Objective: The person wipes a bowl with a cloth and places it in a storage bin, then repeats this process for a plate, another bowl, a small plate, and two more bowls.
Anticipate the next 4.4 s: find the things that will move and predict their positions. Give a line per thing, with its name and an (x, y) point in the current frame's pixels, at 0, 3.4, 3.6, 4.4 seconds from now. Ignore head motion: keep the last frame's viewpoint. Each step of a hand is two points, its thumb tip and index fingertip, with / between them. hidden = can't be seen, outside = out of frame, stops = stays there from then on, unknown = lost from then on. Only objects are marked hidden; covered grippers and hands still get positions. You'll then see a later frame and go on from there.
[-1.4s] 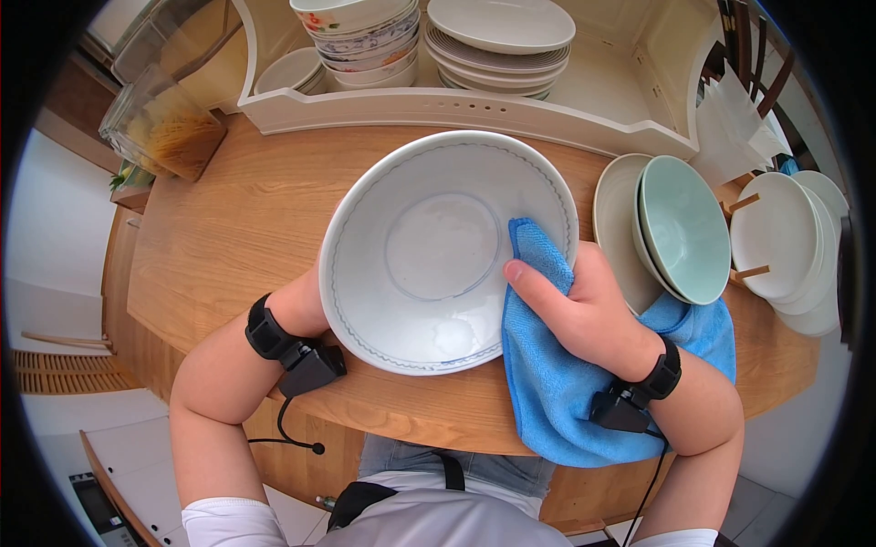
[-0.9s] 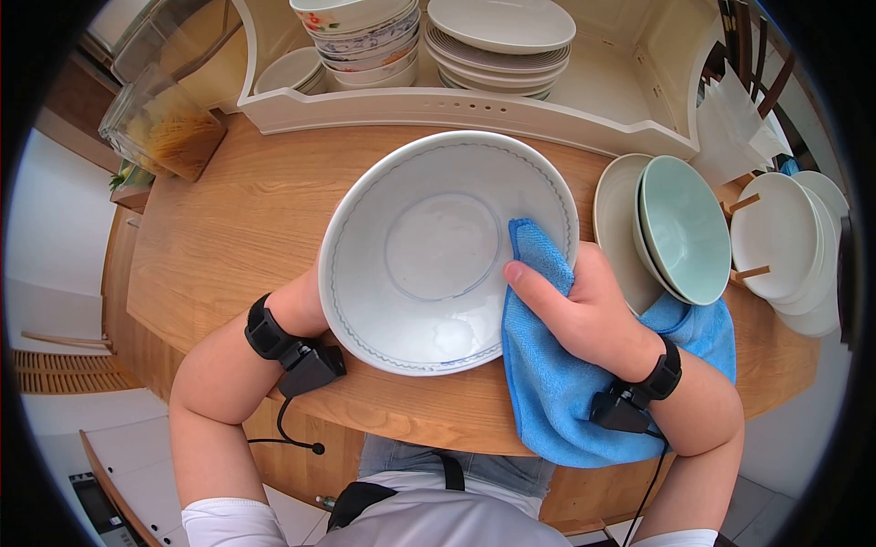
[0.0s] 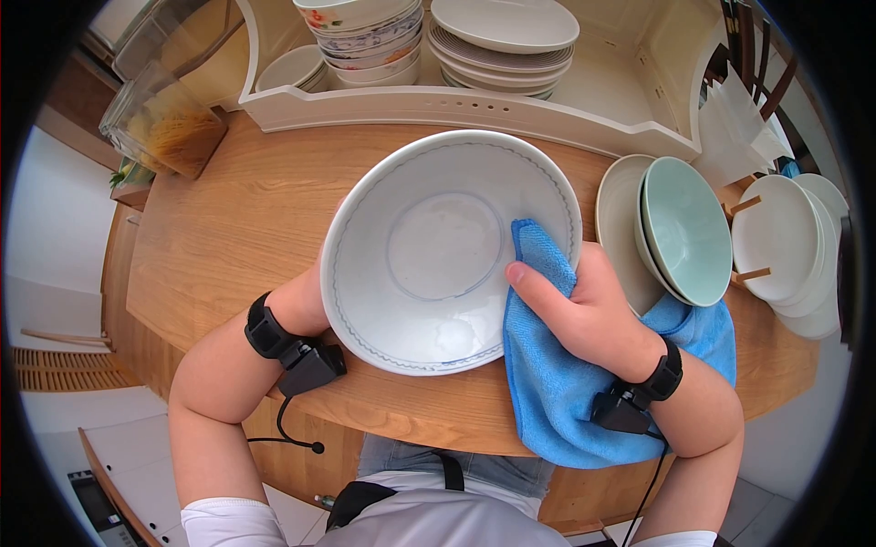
right hand: (517, 276)/(509, 260) (507, 295)/(505, 257) (509, 285)/(505, 259) (513, 285)/(506, 258)

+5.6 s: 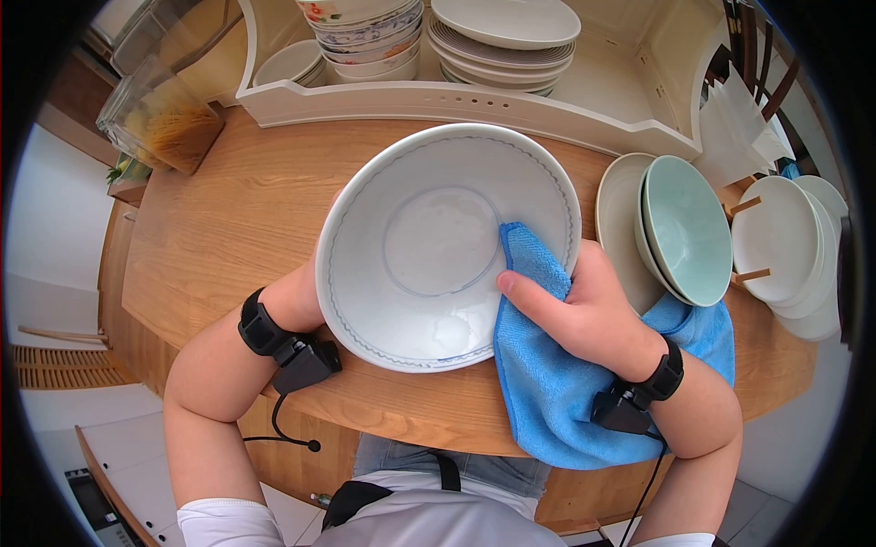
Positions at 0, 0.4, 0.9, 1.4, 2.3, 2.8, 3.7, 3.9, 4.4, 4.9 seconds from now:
large white bowl with blue trim: (446, 248) (444, 245) (444, 246) (444, 246) (445, 258) (443, 234) (457, 248) (476, 285) (473, 262) (457, 242)
blue microfiber cloth: (560, 382) (557, 379) (558, 380) (557, 379) (568, 377) (568, 377) (574, 376) stops
left hand: (402, 256)/(433, 207) (390, 255)/(421, 205) (385, 265)/(418, 210) (385, 266)/(419, 205) (383, 262)/(405, 218) (362, 219)/(425, 218) (349, 286)/(422, 180) (395, 387)/(463, 174) (322, 406)/(467, 175) (363, 255)/(426, 172)
right hand: (510, 285)/(504, 252) (510, 287)/(504, 256) (510, 285)/(503, 254) (511, 283)/(504, 256) (514, 269)/(501, 242) (516, 264)/(507, 264) (517, 270)/(509, 223) (515, 272)/(509, 224) (514, 265)/(507, 222) (518, 263)/(509, 218)

